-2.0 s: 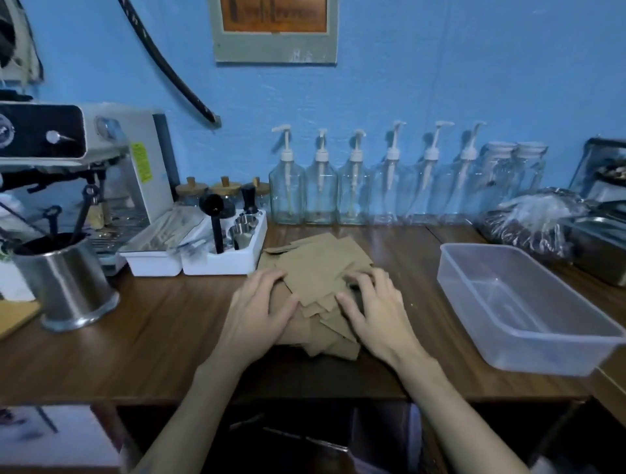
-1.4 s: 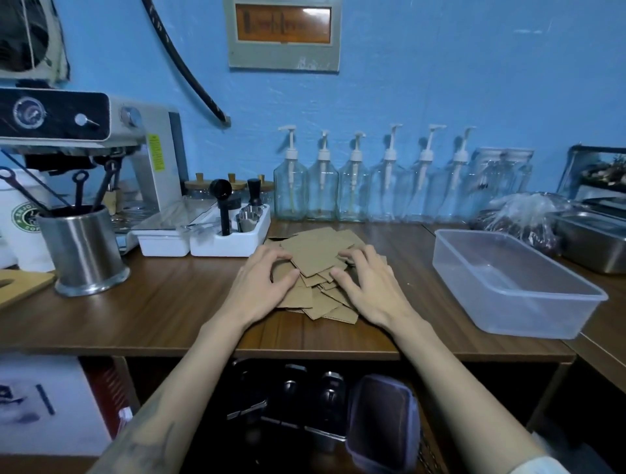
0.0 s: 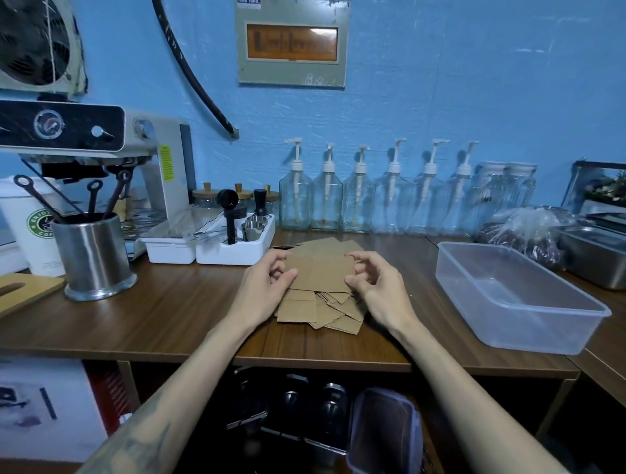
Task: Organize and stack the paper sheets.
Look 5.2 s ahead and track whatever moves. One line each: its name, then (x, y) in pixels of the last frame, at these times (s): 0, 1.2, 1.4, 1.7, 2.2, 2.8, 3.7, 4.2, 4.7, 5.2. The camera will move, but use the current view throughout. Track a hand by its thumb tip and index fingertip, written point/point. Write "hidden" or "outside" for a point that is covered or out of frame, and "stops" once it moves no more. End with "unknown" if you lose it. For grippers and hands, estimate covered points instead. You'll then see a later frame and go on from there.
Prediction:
stack of brown paper sleeves: (320, 273) (362, 254) (361, 257) (365, 250) (363, 250) (378, 239) (329, 271) (360, 245) (357, 247) (340, 252)
brown paper sleeve: hidden (329, 269) (329, 269) (329, 275) (329, 271) (322, 252) (325, 269) hidden hidden hidden
brown paper sleeve: hidden hidden hidden hidden hidden (335, 279) (330, 274) (327, 271) (327, 276) (327, 265)
left hand: (296, 270)/(296, 260) (304, 265)/(302, 258) (317, 260)/(305, 247) (315, 271)/(302, 257) (306, 271)/(295, 258) (294, 257)/(289, 250) (303, 267)/(300, 251) (297, 259)/(298, 253) (315, 274)/(303, 264) (304, 268)/(292, 251)
right hand: (350, 278)/(347, 258) (391, 265)/(396, 244) (391, 267)/(392, 245) (394, 263)/(399, 243) (389, 265)/(394, 243) (400, 257)/(410, 237) (351, 268)/(352, 254) (381, 250)/(387, 236) (379, 250)/(385, 238) (363, 260)/(358, 241)

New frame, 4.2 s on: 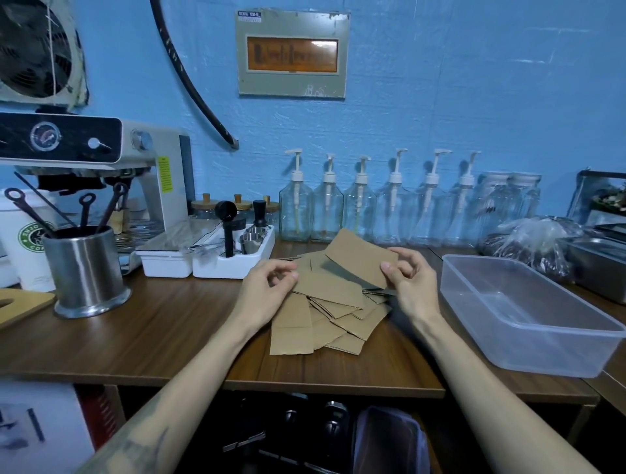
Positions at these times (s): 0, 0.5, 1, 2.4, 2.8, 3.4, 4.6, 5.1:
stack of brown paper sleeves: (361, 258) (360, 260) (341, 265) (327, 278) (333, 278) (336, 281) (334, 281) (327, 282)
brown paper sleeve: (292, 324) (292, 324) (292, 324) (292, 324) (284, 336) (285, 301) (300, 266) (323, 284)
left hand: (296, 274)/(297, 267) (315, 289)/(302, 278) (303, 283)/(291, 266) (299, 278)/(292, 251) (289, 307)/(278, 298) (282, 279)/(278, 268) (303, 280)/(288, 247) (317, 290)/(302, 246)
right hand: (383, 264)/(390, 250) (381, 264)/(387, 251) (365, 274)/(359, 254) (352, 277)/(350, 255) (359, 279)/(358, 257) (356, 281)/(356, 258) (360, 285)/(356, 249) (348, 279)/(353, 249)

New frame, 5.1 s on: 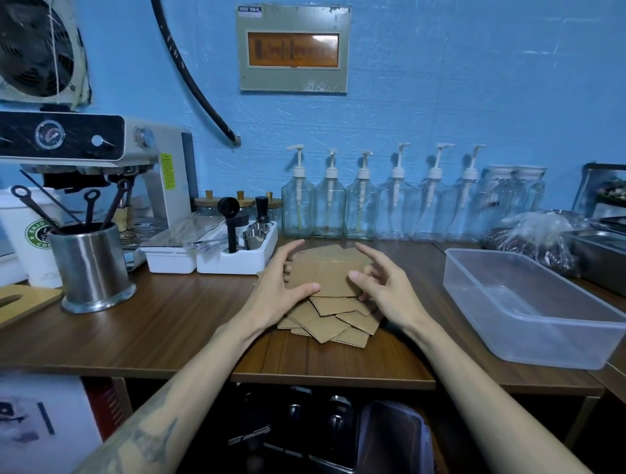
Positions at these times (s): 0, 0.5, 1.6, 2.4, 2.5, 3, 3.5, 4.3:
stack of brown paper sleeves: (330, 277) (327, 277) (384, 244) (367, 253) (368, 251) (383, 239) (363, 263) (357, 265)
brown paper sleeve: hidden hidden (342, 268) (321, 279) (321, 278) (327, 268) (327, 271) (334, 249)
left hand: (320, 285)/(304, 240) (318, 281)/(307, 250) (338, 265)/(325, 249) (325, 284)/(311, 268) (323, 283)/(312, 269) (315, 277)/(313, 261) (306, 269)/(317, 247) (343, 242)/(342, 213)
right hand: (351, 273)/(355, 243) (353, 279)/(349, 254) (408, 252)/(414, 235) (390, 258)/(394, 238) (391, 257)/(396, 237) (405, 252)/(414, 236) (380, 266)/(382, 247) (375, 270)/(376, 247)

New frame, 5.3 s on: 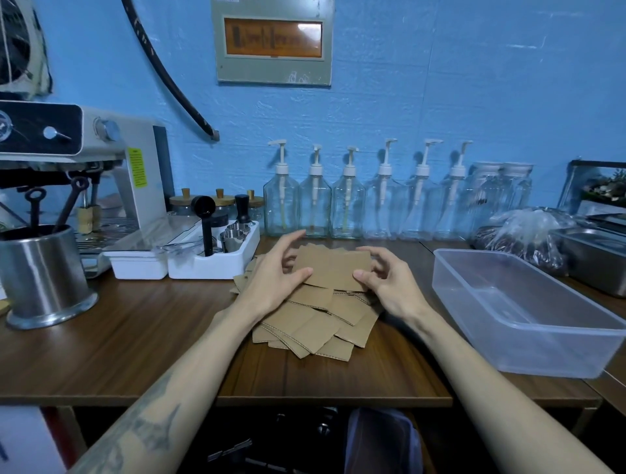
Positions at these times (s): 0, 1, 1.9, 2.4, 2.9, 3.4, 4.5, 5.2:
stack of brown paper sleeves: (335, 269) (327, 264) (310, 276) (309, 277) (321, 270) (323, 283) (322, 284) (327, 288)
brown paper sleeve: (309, 295) (296, 287) (306, 276) hidden hidden hidden hidden hidden
brown paper sleeve: hidden (295, 331) (295, 331) (295, 331) (295, 331) (297, 335) (263, 263) (310, 274)
left hand: (313, 269)/(306, 230) (284, 290)/(271, 263) (288, 275)/(290, 241) (290, 278)/(291, 250) (262, 263)/(268, 257) (284, 343)/(282, 316) (246, 263)/(235, 243) (302, 294)/(303, 251)
right hand: (355, 272)/(357, 251) (345, 267)/(351, 246) (330, 268)/(327, 243) (327, 279)/(324, 255) (342, 271)/(340, 246) (344, 286)/(347, 259) (343, 286)/(342, 261) (343, 291)/(346, 247)

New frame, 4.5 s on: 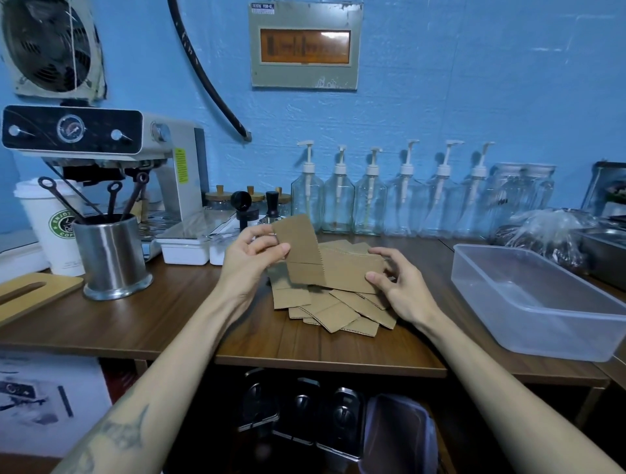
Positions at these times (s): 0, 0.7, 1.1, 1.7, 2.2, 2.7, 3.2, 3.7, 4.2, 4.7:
brown paper sleeve: (299, 250) (340, 261) (340, 271) hidden hidden hidden hidden hidden hidden hidden
brown paper sleeve: (289, 290) hidden hidden hidden (279, 292) (278, 277) (312, 256) (338, 274) hidden hidden
left hand: (286, 250)/(275, 232) (334, 278)/(334, 241) (333, 274)/(326, 237) (328, 275)/(320, 239) (284, 278)/(269, 266) (275, 267)/(266, 236) (308, 277)/(307, 243) (323, 272)/(319, 244) (325, 273)/(325, 245) (326, 279)/(323, 249)
right hand: (370, 273)/(369, 251) (369, 278)/(372, 239) (366, 265)/(374, 233) (367, 279)/(368, 251) (369, 274)/(372, 247) (369, 275)/(372, 247) (368, 276)/(372, 248) (372, 282)/(370, 248) (357, 276)/(363, 235) (358, 280)/(358, 254)

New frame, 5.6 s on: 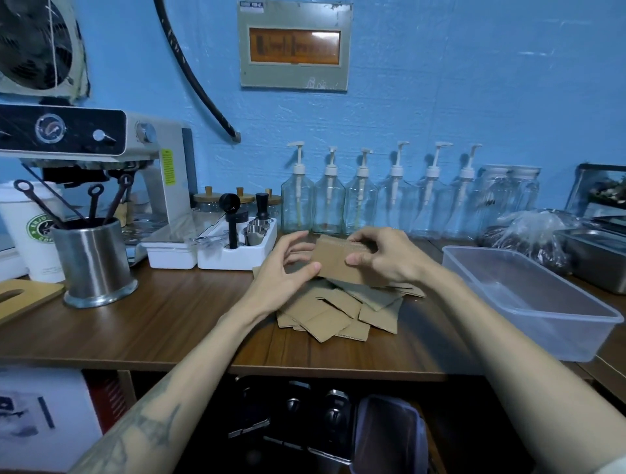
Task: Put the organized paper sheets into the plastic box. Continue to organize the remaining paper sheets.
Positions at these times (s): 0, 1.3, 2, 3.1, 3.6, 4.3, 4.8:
stack of brown paper sleeves: (346, 261) (502, 279) (499, 278) (497, 274) (484, 278) stops
left hand: (320, 264)/(307, 233) (472, 282)/(455, 256) (477, 281)/(458, 255) (472, 260)/(457, 252) (369, 257)/(362, 242) (301, 274)/(301, 267) (297, 269)/(297, 265)
right hand: (345, 257)/(346, 242) (479, 278)/(482, 265) (481, 287)/(479, 264) (485, 264)/(487, 247) (402, 252)/(400, 237) (379, 270)/(380, 280) (361, 277)/(361, 265)

